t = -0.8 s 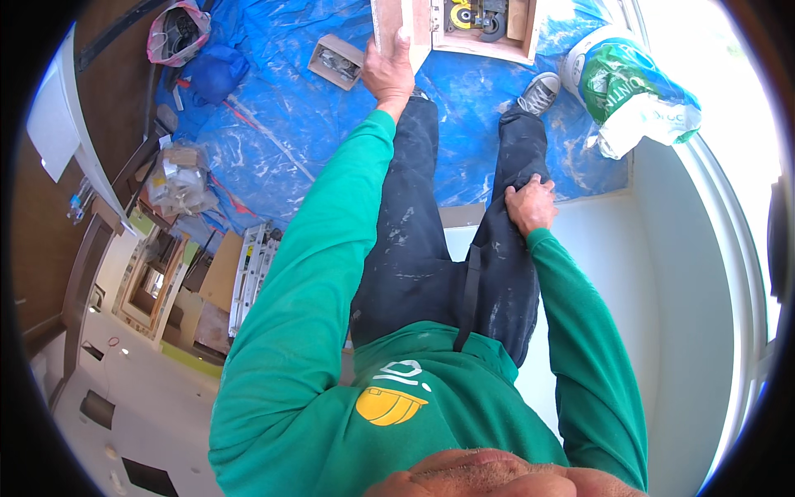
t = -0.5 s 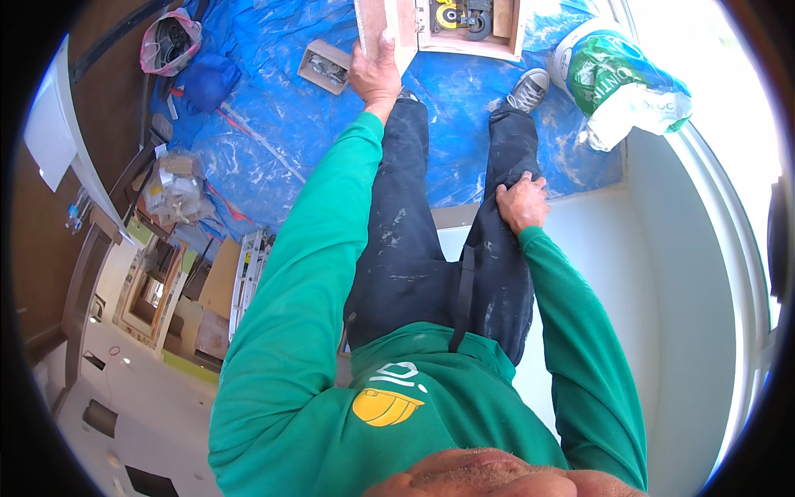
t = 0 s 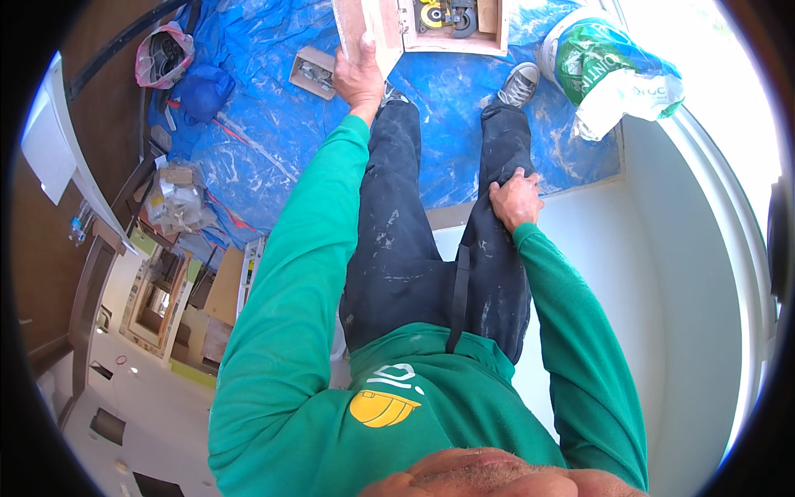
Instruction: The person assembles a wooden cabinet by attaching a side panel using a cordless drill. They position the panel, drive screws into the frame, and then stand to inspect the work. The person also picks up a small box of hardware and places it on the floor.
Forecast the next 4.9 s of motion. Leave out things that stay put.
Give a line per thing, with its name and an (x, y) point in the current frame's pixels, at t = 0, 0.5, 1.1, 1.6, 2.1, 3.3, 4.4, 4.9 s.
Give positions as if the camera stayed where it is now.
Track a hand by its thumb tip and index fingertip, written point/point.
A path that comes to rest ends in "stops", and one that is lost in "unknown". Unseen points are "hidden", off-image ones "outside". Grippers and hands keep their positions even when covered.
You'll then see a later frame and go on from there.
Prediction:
wooden toolbox lid: (368, 32) (367, 19) outside outside (303, 88) hidden hidden hidden
left hand: (374, 34)/(356, 42) (375, 35)/(356, 42) (413, 39)/(375, 36) (494, 44)/(469, 5) (356, 307)/(352, 285) (247, 431)/(250, 440) (273, 279)/(275, 277) (261, 278)/(263, 274)
right hand: (499, 185)/(523, 174) (498, 186)/(522, 175) (500, 185)/(524, 174) (519, 182)/(540, 170) (571, 185)/(577, 174) (242, 184)/(246, 170) (186, 263)/(185, 257) (176, 366)/(169, 366)

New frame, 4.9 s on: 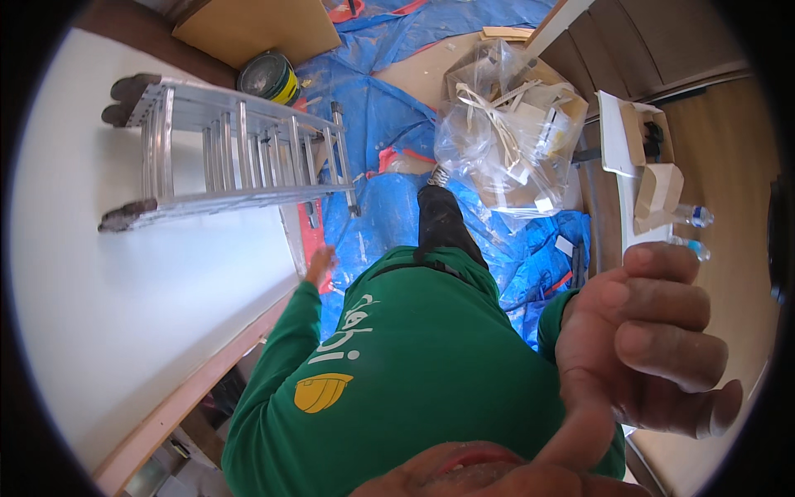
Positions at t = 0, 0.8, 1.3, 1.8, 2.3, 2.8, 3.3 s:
left hand: (330, 247)/(334, 249) (336, 207)/(338, 207) (314, 202)/(319, 207) (298, 199)/(303, 203) (294, 154)/(299, 158) (292, 121)/(296, 127) (317, 35)/(319, 40)
right hand: (558, 453)/(707, 368) outside outside outside outside outside outside

